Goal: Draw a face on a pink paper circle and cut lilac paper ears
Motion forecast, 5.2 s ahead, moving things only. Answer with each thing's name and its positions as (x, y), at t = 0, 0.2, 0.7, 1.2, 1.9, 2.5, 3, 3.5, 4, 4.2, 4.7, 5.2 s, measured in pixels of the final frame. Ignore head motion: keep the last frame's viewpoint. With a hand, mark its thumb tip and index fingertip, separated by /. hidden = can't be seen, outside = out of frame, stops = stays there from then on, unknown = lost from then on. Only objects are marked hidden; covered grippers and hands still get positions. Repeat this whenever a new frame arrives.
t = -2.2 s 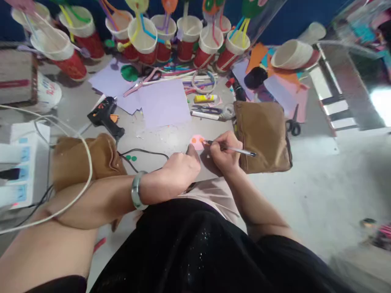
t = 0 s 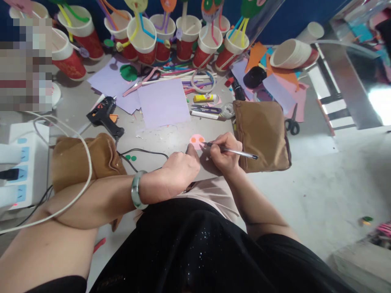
clear ballpoint pen with black grip: (231, 151) (229, 154) (221, 149) (224, 151) (236, 144) (226, 145) (221, 147) (219, 148) (219, 148) (218, 148) (219, 148) (227, 147)
right hand: (212, 144)/(215, 147) (210, 148)/(212, 150) (206, 145)/(208, 147) (208, 144)/(211, 147) (223, 133)/(226, 129) (209, 140)/(210, 140) (205, 144)/(207, 146) (203, 145)/(206, 146) (200, 145)/(205, 146) (199, 144)/(205, 146) (202, 145)/(206, 146) (210, 142)/(214, 143)

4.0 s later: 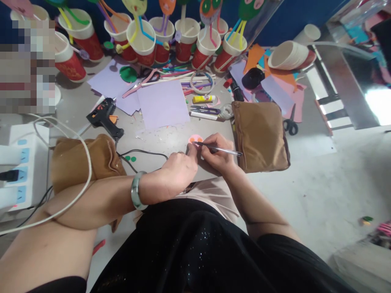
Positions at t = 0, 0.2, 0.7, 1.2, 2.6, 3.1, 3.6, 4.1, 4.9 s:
clear ballpoint pen with black grip: (218, 148) (217, 148) (218, 149) (226, 147) (228, 145) (227, 146) (228, 146) (235, 144) (240, 145)
left hand: (189, 166)/(195, 146) (188, 165)/(195, 146) (188, 165)/(196, 146) (188, 166)/(194, 147) (188, 165)/(192, 149) (188, 165)/(192, 148) (188, 165)/(192, 149) (189, 164)/(191, 148) (195, 174)/(194, 156)
right hand: (200, 145)/(204, 147) (199, 145)/(204, 147) (201, 145)/(205, 147) (209, 143)/(213, 144) (210, 141)/(215, 145) (209, 142)/(214, 145) (209, 141)/(215, 144) (219, 135)/(222, 136) (227, 132)/(229, 132)

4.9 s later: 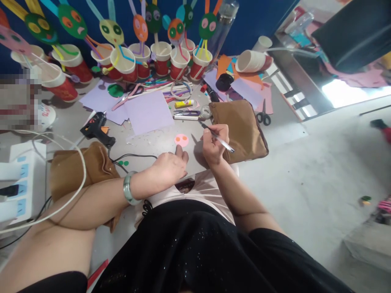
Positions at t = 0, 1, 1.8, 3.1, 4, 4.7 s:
clear ballpoint pen with black grip: (219, 138) (204, 141) (203, 140) (203, 140) (203, 140) (213, 135)
left hand: (185, 170)/(182, 155) (184, 167)/(185, 149) (184, 170)/(184, 152) (183, 173)/(183, 149) (180, 181)/(184, 148) (180, 178)/(184, 150)
right hand: (206, 129)/(208, 129) (189, 139)/(192, 142) (190, 140)/(191, 142) (188, 139)/(192, 142) (189, 139)/(192, 142) (198, 136)/(199, 136)

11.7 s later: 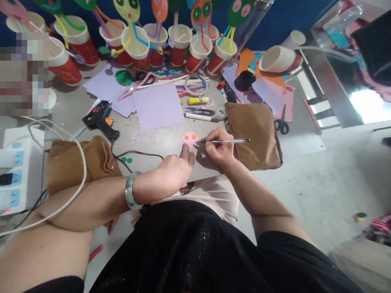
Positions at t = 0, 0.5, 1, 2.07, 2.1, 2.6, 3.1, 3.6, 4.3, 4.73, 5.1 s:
clear ballpoint pen with black grip: (223, 141) (217, 144) (216, 143) (216, 144) (216, 144) (216, 145) (217, 144) (219, 145) (217, 145) (217, 144) (222, 144)

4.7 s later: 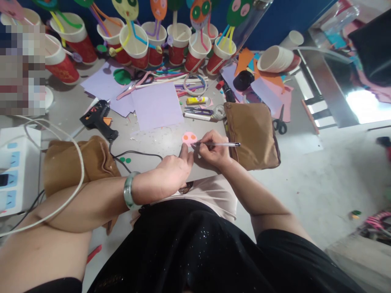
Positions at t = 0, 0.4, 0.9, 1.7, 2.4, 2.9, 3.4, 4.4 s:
clear ballpoint pen with black grip: (216, 144) (221, 144) (215, 144) (221, 140) (226, 151) (184, 205) (188, 197) (204, 122)
left hand: (182, 181)/(191, 151) (182, 183)/(190, 152) (182, 182)/(191, 150) (183, 183)/(190, 152) (182, 181)/(186, 157) unknown
right hand: (200, 145)/(203, 146) (204, 143)/(206, 144) (201, 143)/(203, 145) (206, 136)/(207, 138) (215, 144)/(213, 143) (178, 203)/(170, 195) (177, 198)/(173, 189) (197, 122)/(196, 117)

